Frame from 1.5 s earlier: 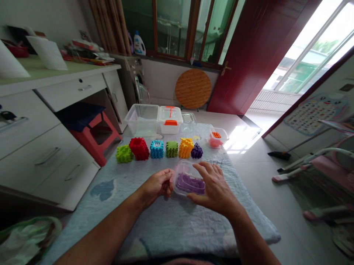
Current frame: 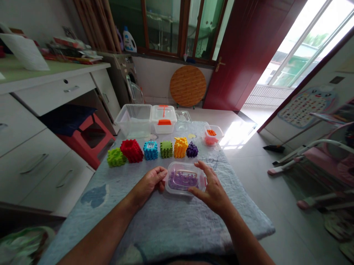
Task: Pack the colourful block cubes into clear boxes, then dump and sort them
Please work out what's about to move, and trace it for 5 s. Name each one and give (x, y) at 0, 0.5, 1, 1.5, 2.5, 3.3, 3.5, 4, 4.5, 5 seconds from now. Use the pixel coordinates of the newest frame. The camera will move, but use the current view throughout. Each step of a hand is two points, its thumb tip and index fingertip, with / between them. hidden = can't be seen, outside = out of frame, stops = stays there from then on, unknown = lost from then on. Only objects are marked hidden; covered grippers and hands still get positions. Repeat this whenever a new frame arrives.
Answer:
small clear box with pink latches and purple blocks: (185, 180) (185, 180) (186, 180) (185, 180) (186, 179) (205, 171) (222, 155) (221, 150) stops
left hand: (168, 171)/(166, 177) (167, 171)/(166, 172) (171, 178)/(167, 172) (175, 182)/(169, 184) (171, 177)/(165, 185) (166, 171)/(168, 177) (167, 171)/(168, 175) (171, 177)/(169, 176) stops
right hand: (192, 188)/(197, 163) (191, 188)/(196, 160) (193, 186)/(207, 160) (195, 193)/(205, 173) (193, 194)/(204, 170) (210, 187)/(217, 158) (220, 165)/(237, 150) (215, 155)/(234, 149) stops

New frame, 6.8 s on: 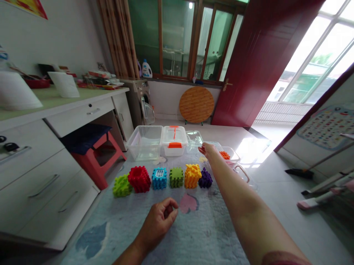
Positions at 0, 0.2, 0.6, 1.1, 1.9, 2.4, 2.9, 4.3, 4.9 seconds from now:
clear plastic tray: (194, 141) (197, 140) (218, 134) (196, 229) (183, 238) (184, 239) (184, 242) (174, 250) (179, 227)
clear plastic lid: (194, 138) (197, 137) (218, 131) (197, 230) (183, 238) (184, 239) (186, 238) (231, 239) (231, 233)
left hand: (179, 210)/(177, 214) (179, 211)/(177, 214) (178, 212)/(176, 214) (146, 194)/(163, 186) (157, 196)/(167, 189) (155, 197)/(168, 189) (154, 195)/(169, 188) (159, 202)/(162, 188) (155, 205)/(158, 192)
right hand: (202, 139)/(202, 141) (204, 138)/(204, 140) (231, 144)/(235, 144) (227, 222)/(231, 221) (211, 221)/(210, 217) (210, 219)/(213, 224) (215, 217)/(215, 217) (244, 263)/(242, 261) (242, 252)/(238, 224)

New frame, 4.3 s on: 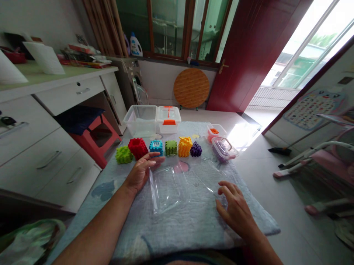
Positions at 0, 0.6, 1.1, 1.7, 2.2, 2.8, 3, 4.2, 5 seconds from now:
clear plastic tray: (169, 188) (173, 176) (173, 176) (173, 176) (174, 181) stops
stack of dark purple blocks: (196, 148) (196, 148) (196, 148) (196, 148) (196, 148) (195, 149) (195, 149) (187, 171) (184, 185)
left hand: (156, 162)/(159, 154) (153, 164)/(155, 156) (158, 168)/(158, 159) (159, 164)/(159, 157) (157, 168)/(162, 159) (158, 169)/(163, 162) (158, 169)/(163, 162) (158, 173)/(164, 164) (160, 175)/(165, 166)
right hand: (220, 198)/(219, 196) (221, 195)/(219, 179) (211, 187)/(210, 179) (214, 189)/(214, 182) (199, 156)/(198, 135) (197, 155)/(191, 144) (197, 155)/(193, 147) (189, 182)/(182, 169) (188, 193)/(182, 180)

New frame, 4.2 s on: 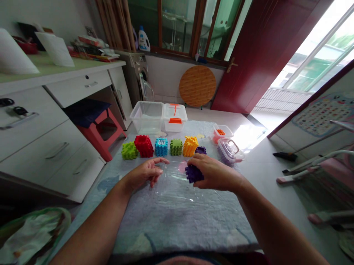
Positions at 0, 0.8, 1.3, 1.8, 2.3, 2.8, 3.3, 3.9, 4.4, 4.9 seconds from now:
stack of dark purple blocks: (194, 173) (188, 186) stops
stack of dark purple blocks: (201, 151) (201, 151) (201, 151) (199, 151) (198, 169) (174, 185) (175, 186) (170, 186) (171, 183) (171, 183)
right hand: (195, 184)/(188, 170) (192, 194)/(186, 180) (203, 157)/(203, 157) (200, 157)/(198, 152) (199, 179)/(194, 167) (176, 192)/(177, 181) (182, 192)/(182, 181) (177, 193)/(174, 182) (189, 184)/(185, 169) (225, 203)/(227, 176)

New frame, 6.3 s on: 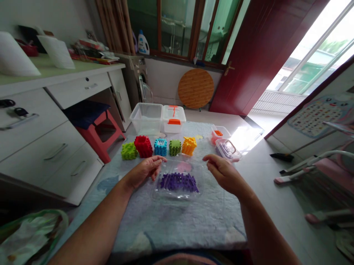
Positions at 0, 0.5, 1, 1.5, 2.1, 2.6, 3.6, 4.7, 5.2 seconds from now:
clear plastic tray: (178, 182) (177, 183) (176, 182) (178, 182) (178, 183) (178, 182) (181, 179) (188, 193) (219, 147)
clear plastic lid: (191, 175) (177, 178) (176, 179) (178, 179) (178, 180) (178, 180) (181, 176) (189, 190) (220, 143)
stack of dark purple blocks: (189, 183) (189, 183) (189, 183) (189, 183) (189, 183) (189, 183) (189, 181) (196, 196) (221, 157)
stack of dark purple blocks: (170, 182) (170, 182) (170, 182) (170, 182) (170, 182) (170, 182) (171, 179) (179, 183) (211, 143)
left hand: (162, 160)/(166, 162) (164, 162)/(166, 162) (165, 165)/(166, 163) (166, 166)/(166, 162) (166, 165)/(166, 162) (166, 165)/(167, 163) (166, 162)/(168, 159) (168, 163)/(170, 161) (168, 165)/(170, 161)
right hand: (209, 163)/(203, 162) (191, 161)/(188, 164) (199, 165)/(198, 161) (199, 167)/(201, 168) (200, 167)/(201, 166) (190, 166)/(188, 167) (194, 161)/(192, 163) (203, 178)/(205, 177) (232, 143)/(235, 145)

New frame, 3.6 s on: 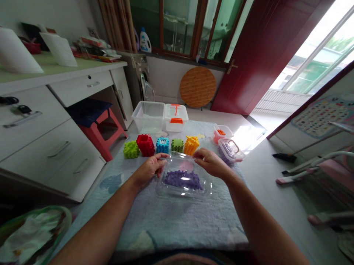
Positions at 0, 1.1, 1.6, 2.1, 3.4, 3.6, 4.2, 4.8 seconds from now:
clear plastic tray: (184, 179) (191, 193) (223, 146) (211, 121) (198, 127) stops
clear plastic lid: (184, 175) (193, 190) (226, 142) (213, 115) (199, 122) stops
stack of dark purple blocks: (192, 181) (198, 197) (223, 157) (211, 131) (199, 137) (198, 138) hidden hidden
stack of dark purple blocks: (174, 178) (181, 183) (214, 143) (208, 121) (196, 129) (195, 130) hidden hidden
right hand: (196, 161)/(195, 163) (206, 178)/(208, 177) (236, 143)/(239, 145) (218, 121)/(222, 121) unknown

